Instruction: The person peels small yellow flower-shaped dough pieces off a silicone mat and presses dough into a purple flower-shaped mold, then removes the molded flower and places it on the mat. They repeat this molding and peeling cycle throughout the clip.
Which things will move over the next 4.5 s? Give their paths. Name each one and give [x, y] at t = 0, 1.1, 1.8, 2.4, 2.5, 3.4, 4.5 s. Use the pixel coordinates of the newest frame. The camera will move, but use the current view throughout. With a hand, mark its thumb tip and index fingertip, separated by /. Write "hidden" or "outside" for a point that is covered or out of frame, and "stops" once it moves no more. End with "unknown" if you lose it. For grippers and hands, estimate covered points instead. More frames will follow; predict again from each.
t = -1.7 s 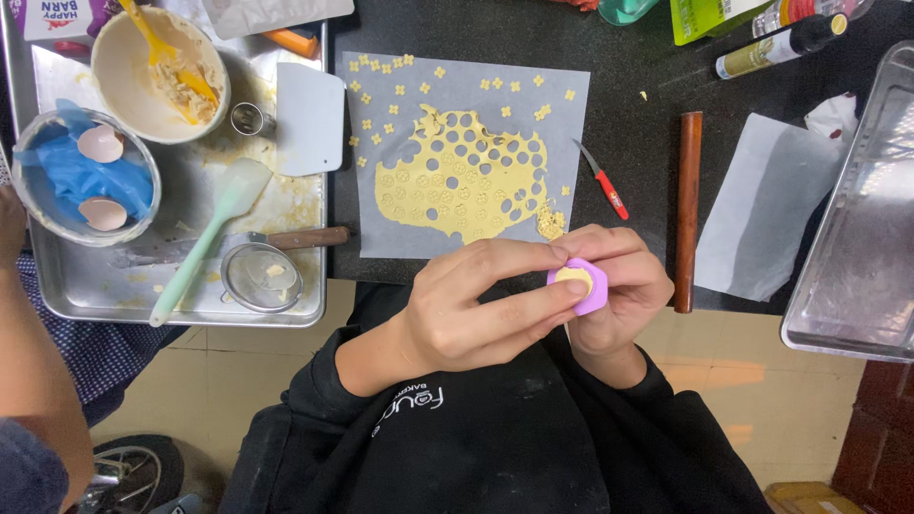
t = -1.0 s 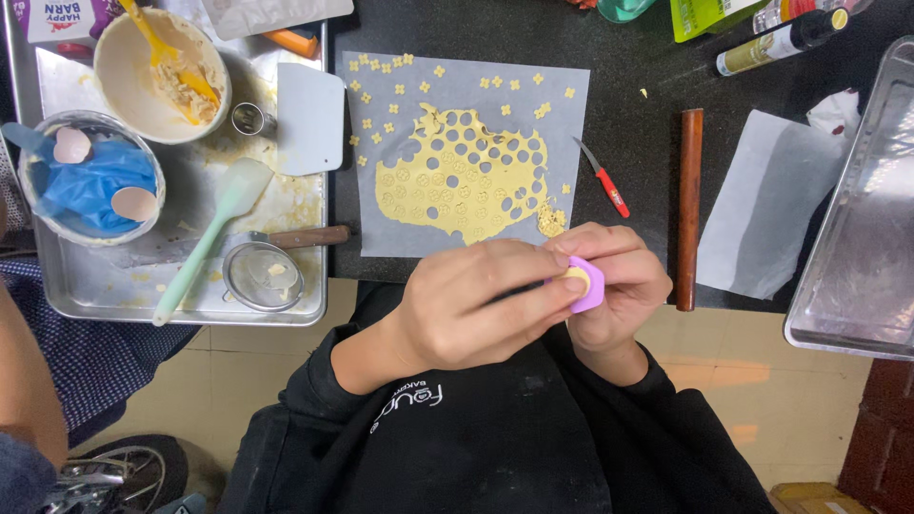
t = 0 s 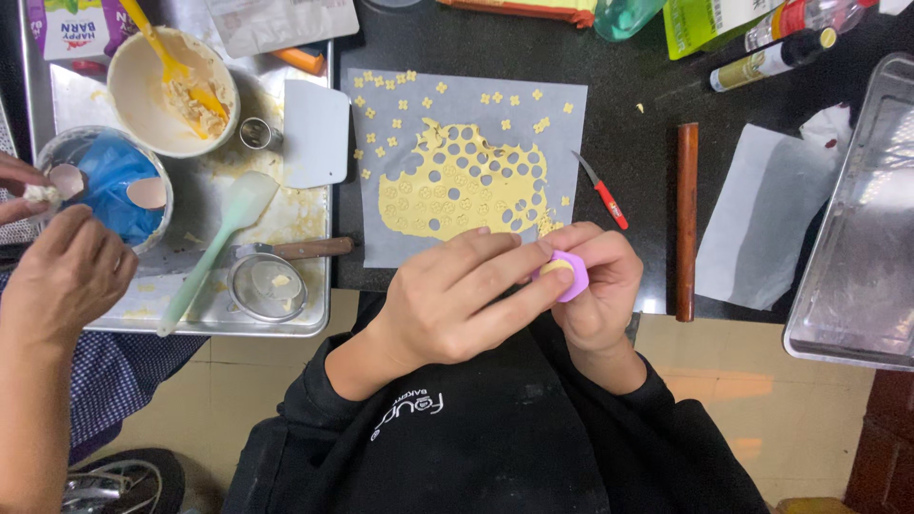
purple flower mold: [566, 276] [566, 298] [558, 293] [557, 290] [556, 293] [561, 306] [550, 300]
small yellow dough piece: [558, 268] [563, 298] [555, 291] [552, 290] [551, 292] [555, 307] [544, 299]
left hand: [535, 281]/[565, 262] [554, 315]/[565, 287] [555, 312]/[551, 285] [548, 316]/[541, 285] [551, 319]/[539, 290] [548, 329]/[544, 300] [532, 315]/[545, 302]
right hand: [562, 273]/[567, 263] [544, 294]/[562, 281] [546, 282]/[555, 277] [544, 293]/[554, 278] [543, 299]/[554, 281] [544, 307]/[561, 286] [539, 300]/[552, 281]

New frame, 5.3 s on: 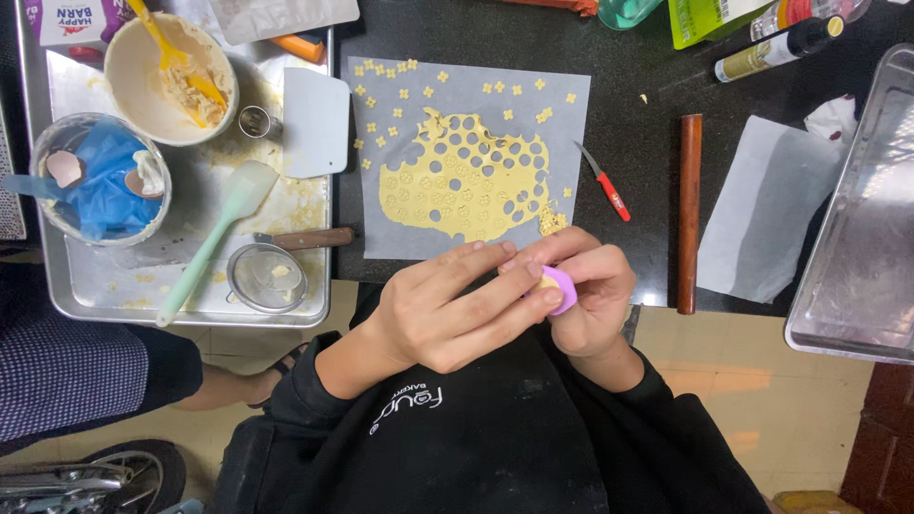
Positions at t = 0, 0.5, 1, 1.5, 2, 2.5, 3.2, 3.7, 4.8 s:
purple flower mold: [556, 290] [555, 291] [557, 300] [556, 292] [549, 287] [540, 262] [521, 211] [575, 198] [589, 224]
red-handled paring knife: [604, 183] [604, 183] [604, 183] [604, 183] [604, 183] [604, 183] [610, 184] [703, 209] [700, 225]
small yellow dough piece: [548, 286] [551, 291] [552, 301] [549, 291] [545, 287] [540, 259] [526, 210] [585, 197] [597, 226]
left hand: [526, 295]/[550, 285] [540, 305]/[548, 279] [552, 326]/[545, 277] [538, 309]/[536, 276] [528, 301]/[527, 280] [544, 295]/[547, 232] [487, 211]/[532, 187] [558, 224]/[581, 169] [565, 223]/[604, 193]
right hand: [541, 290]/[553, 271] [535, 286]/[556, 274] [540, 291]/[559, 280] [545, 285]/[555, 275] [537, 281]/[556, 269] [538, 265]/[529, 253] [608, 182]/[614, 179] [681, 204]/[702, 182] [668, 216]/[685, 203]

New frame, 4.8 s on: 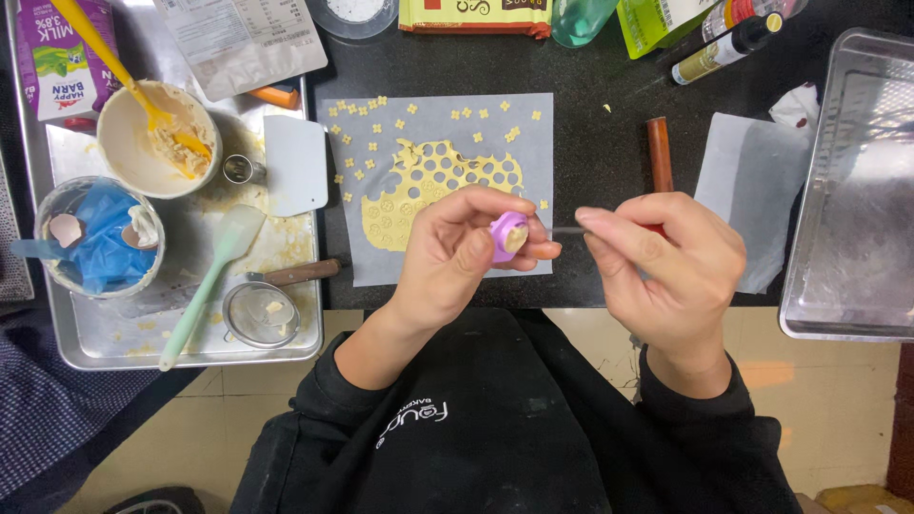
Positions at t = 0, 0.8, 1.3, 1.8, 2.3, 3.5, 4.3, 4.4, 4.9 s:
purple flower mold: [508, 237] [542, 220] [549, 222] [505, 192] [529, 222] [546, 268] [478, 244] [445, 256] [344, 283]
red-handled paring knife: [611, 228] [620, 253] [632, 238] [590, 231] [598, 240] [617, 302] [569, 234] [517, 193] [401, 132]
small yellow dough piece: [516, 238] [546, 216] [551, 220] [504, 190] [526, 222] [552, 268] hidden hidden hidden
left hand: [478, 239]/[525, 207] [527, 235]/[541, 195] [527, 217]/[556, 198] [489, 187]/[509, 174] [511, 231]/[533, 195] [542, 299]/[547, 260] [479, 269]/[483, 230] [449, 265]/[455, 238] [353, 293]/[350, 272]
right hand: [582, 223]/[587, 210] [542, 256]/[577, 227] [593, 216]/[602, 214] [567, 221]/[569, 215] [581, 242]/[589, 208] [559, 287]/[573, 263] [525, 226]/[529, 228] [481, 191]/[483, 184] [410, 133]/[403, 128]

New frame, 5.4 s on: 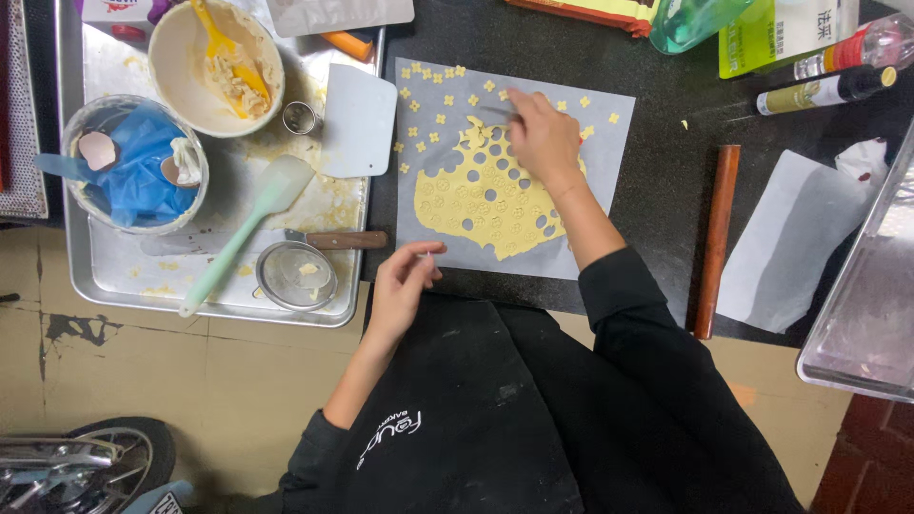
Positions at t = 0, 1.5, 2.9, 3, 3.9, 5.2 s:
red-handled paring knife: [511, 114] [641, 194] stops
small yellow dough piece: hidden hidden [440, 197] [441, 198] [525, 211] [603, 239]
left hand: [430, 258]/[440, 248] [424, 199]/[415, 171] [434, 192]/[443, 197] [434, 193]/[442, 196] [526, 219]/[523, 209] [594, 244]/[595, 240]
right hand: [516, 122]/[510, 95] [438, 192]/[435, 182] [449, 206]/[456, 200] [450, 207]/[456, 201] [534, 220]/[532, 218] [610, 248]/[610, 248]

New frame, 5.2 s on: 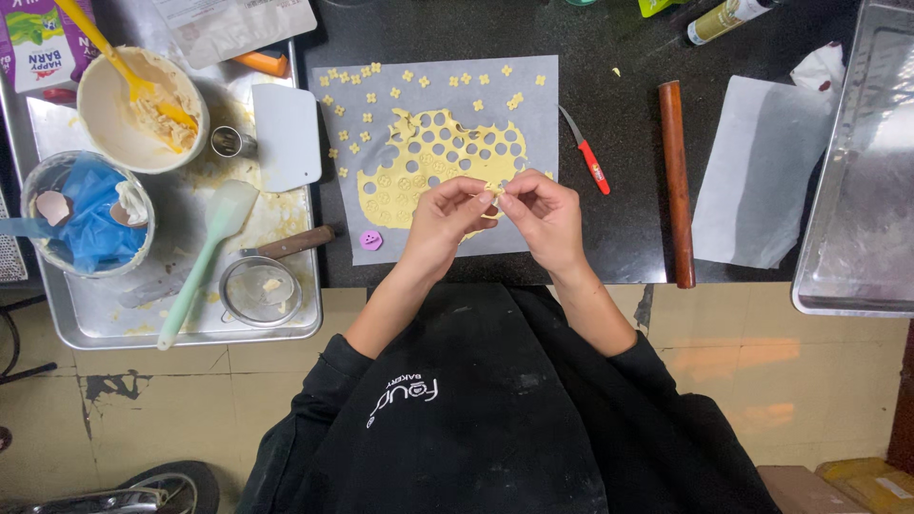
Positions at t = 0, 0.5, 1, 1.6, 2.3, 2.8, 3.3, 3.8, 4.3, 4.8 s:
small yellow dough piece: [494, 191] [496, 200] [491, 197] [388, 151] hidden hidden hidden hidden hidden hidden
left hand: [485, 198]/[490, 194] [495, 210]/[496, 208] [482, 191]/[489, 193] [386, 146]/[382, 145] [354, 112]/[354, 105] [353, 220]/[347, 202] [343, 195]/[340, 168] [371, 187]/[365, 182] [365, 177]/[369, 184] [367, 181]/[373, 189]
right hand: [502, 198]/[503, 198] [511, 199]/[514, 201] [515, 200]/[517, 202] [537, 206]/[540, 204] [537, 197]/[538, 196] [398, 187]/[387, 178] [361, 183]/[363, 176] [365, 169]/[361, 161] [372, 189]/[370, 177] [372, 193]/[377, 185]

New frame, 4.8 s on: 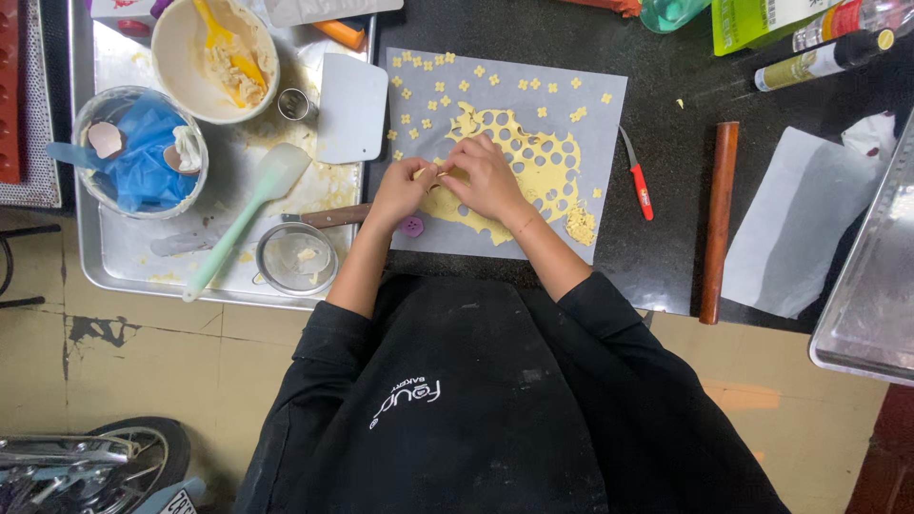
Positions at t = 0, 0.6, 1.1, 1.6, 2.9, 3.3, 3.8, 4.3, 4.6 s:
small yellow dough piece: [438, 174] hidden hidden hidden [590, 193] [600, 199] [605, 197] [480, 104] [479, 83]
left hand: [436, 167]/[438, 176] [431, 175]/[439, 157] [437, 178]/[442, 166] [437, 182]/[436, 180] [583, 199]/[584, 200] [593, 189]/[597, 189] [595, 188]/[599, 188] [472, 96]/[469, 96] [473, 71]/[471, 73]
right hand: [444, 180]/[451, 173] [490, 172]/[489, 173] [474, 180]/[478, 183] [470, 184]/[473, 184] [599, 195]/[598, 194] [615, 202]/[611, 200] [618, 202]/[617, 202] [607, 222]/[610, 220] [604, 224]/[607, 224]

